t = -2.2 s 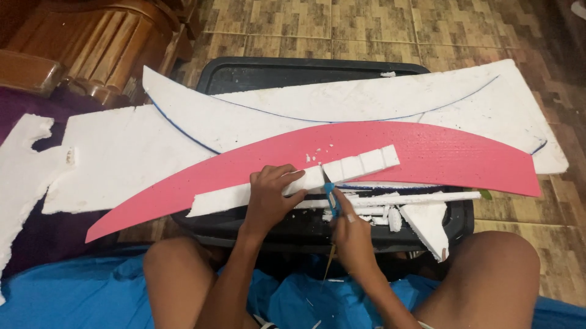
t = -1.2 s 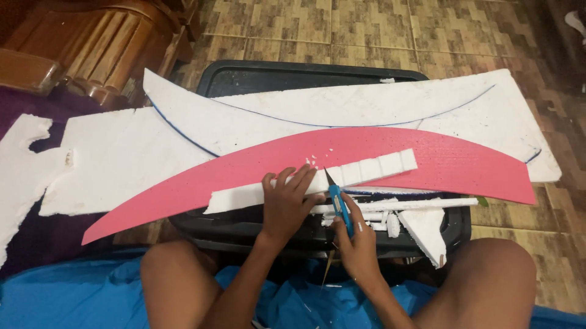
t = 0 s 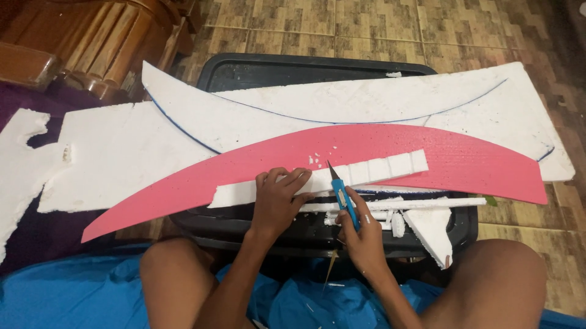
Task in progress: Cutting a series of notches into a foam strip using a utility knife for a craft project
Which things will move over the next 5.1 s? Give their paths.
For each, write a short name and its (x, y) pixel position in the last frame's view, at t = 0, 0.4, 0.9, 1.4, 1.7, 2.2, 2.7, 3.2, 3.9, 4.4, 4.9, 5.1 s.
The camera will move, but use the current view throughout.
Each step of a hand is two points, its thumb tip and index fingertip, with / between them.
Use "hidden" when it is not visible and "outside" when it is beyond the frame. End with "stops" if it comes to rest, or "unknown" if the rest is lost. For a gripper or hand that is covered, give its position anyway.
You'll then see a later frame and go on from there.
blue utility knife: (343, 196) (343, 190) (344, 195) (346, 201) (347, 206) (348, 215) (347, 217) (351, 222) (335, 198) stops
right hand: (343, 214)/(347, 187) (348, 206)/(348, 183) (348, 213)/(346, 189) (350, 217)/(347, 193) (350, 223)/(348, 196) (351, 232)/(348, 204) (352, 234)/(349, 206) (358, 242)/(352, 211) (340, 218)/(336, 191) (338, 220)/(335, 192) (336, 224)/(334, 191) (336, 228)/(334, 194)

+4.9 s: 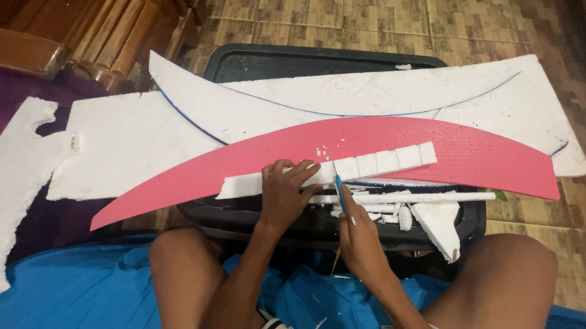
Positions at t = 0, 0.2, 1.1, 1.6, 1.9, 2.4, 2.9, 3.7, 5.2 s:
blue utility knife: (341, 193) (341, 193) (342, 203) (343, 205) (356, 210) (355, 203) (358, 206) (358, 210) (356, 211)
left hand: (319, 187)/(316, 166) (319, 187)/(317, 166) (322, 186)/(317, 165) (323, 186)/(317, 164) (324, 186)/(320, 164) (335, 184)/(329, 156) (324, 166)/(321, 155) (333, 174)/(330, 162) (331, 192)/(331, 170)
right hand: (343, 219)/(341, 186) (342, 223)/(342, 188) (342, 232)/(343, 198) (345, 241)/(346, 205) (361, 250)/(360, 211) (357, 232)/(355, 199) (360, 233)/(358, 202) (361, 239)/(359, 204) (362, 241)/(358, 207)

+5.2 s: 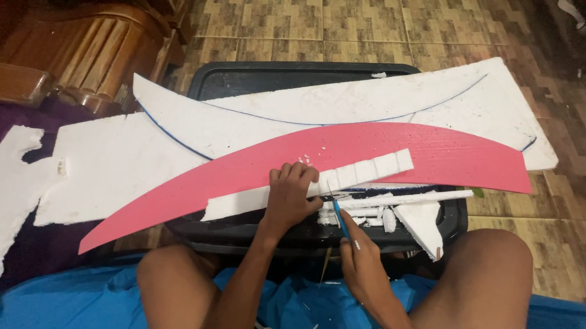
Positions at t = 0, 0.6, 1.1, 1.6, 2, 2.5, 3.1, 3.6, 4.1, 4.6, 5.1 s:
blue utility knife: (339, 216) (338, 215) (334, 203) (332, 202) (334, 202) (332, 199) (336, 211) (327, 205) stops
right hand: (346, 244)/(341, 211) (345, 244)/(340, 212) (343, 229)/(336, 197) (341, 224)/(334, 195) (349, 224)/(338, 196) (346, 221)/(335, 192) (350, 232)/(338, 203) (334, 232)/(328, 201) (331, 231)/(327, 200) stops

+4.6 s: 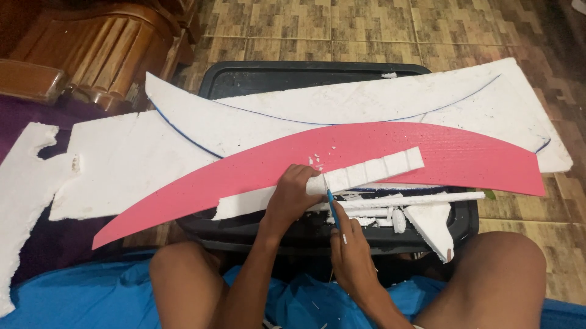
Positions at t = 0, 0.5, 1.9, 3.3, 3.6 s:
blue utility knife: (333, 206) (332, 205) (330, 205) (347, 205) (348, 206)
left hand: (326, 201)/(318, 175) (324, 201)/(318, 176) (322, 201)/(318, 177) (324, 199)/(321, 182) (324, 199)/(324, 190)
right hand: (336, 233)/(333, 202) (335, 234)/(332, 202) (332, 244)/(336, 207) (351, 234)/(351, 202) (351, 235)/(350, 203)

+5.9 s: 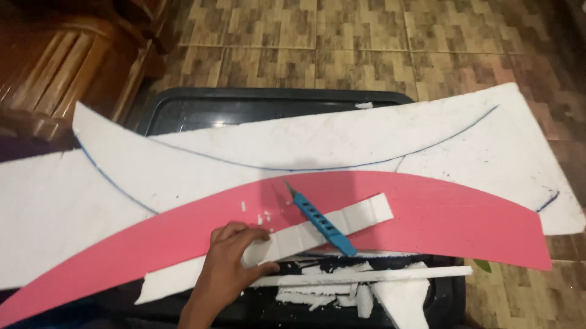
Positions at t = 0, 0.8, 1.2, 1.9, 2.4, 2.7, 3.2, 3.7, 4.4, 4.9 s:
blue utility knife: (320, 219) (320, 219) (320, 219) (330, 214) (303, 271) (300, 271) (301, 272) (299, 269) (302, 283) (305, 300)
notched white foam strip: (270, 248) (267, 249) (260, 253) (291, 245) (296, 249) (297, 249) (298, 248) stops
left hand: (277, 272)/(268, 239) (273, 274)/(266, 240) (265, 276)/(260, 239) (260, 267)/(254, 244) (262, 274)/(256, 249) (259, 273)/(255, 250) (264, 271)/(254, 251) (270, 273)/(259, 243) stops

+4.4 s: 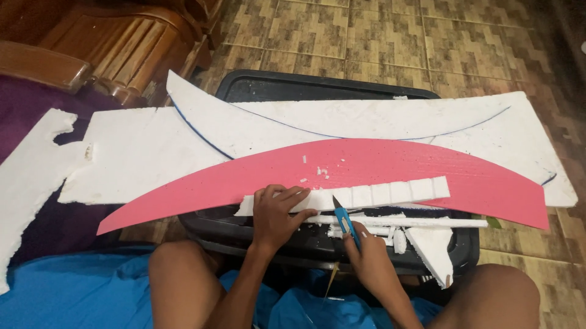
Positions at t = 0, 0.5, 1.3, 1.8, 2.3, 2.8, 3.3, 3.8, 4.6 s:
blue utility knife: (345, 222) (347, 237) (335, 221) (334, 221) (335, 219) (336, 217) (335, 220) (337, 226) (339, 219)
left hand: (318, 212)/(307, 193) (317, 212)/(307, 192) (321, 211)/(310, 187) (321, 212)/(311, 188) (322, 212)/(311, 187) (321, 212)/(312, 187) (322, 212)/(312, 189) (323, 211)/(312, 188) (326, 216)/(320, 187)
right hand: (347, 236)/(346, 228) (349, 254)/(345, 244) (338, 247)/(341, 224) (333, 245)/(338, 220) (335, 243)/(338, 219) (337, 242)/(339, 218) (337, 247)/(338, 222) (340, 254)/(342, 228) (339, 236)/(355, 207)

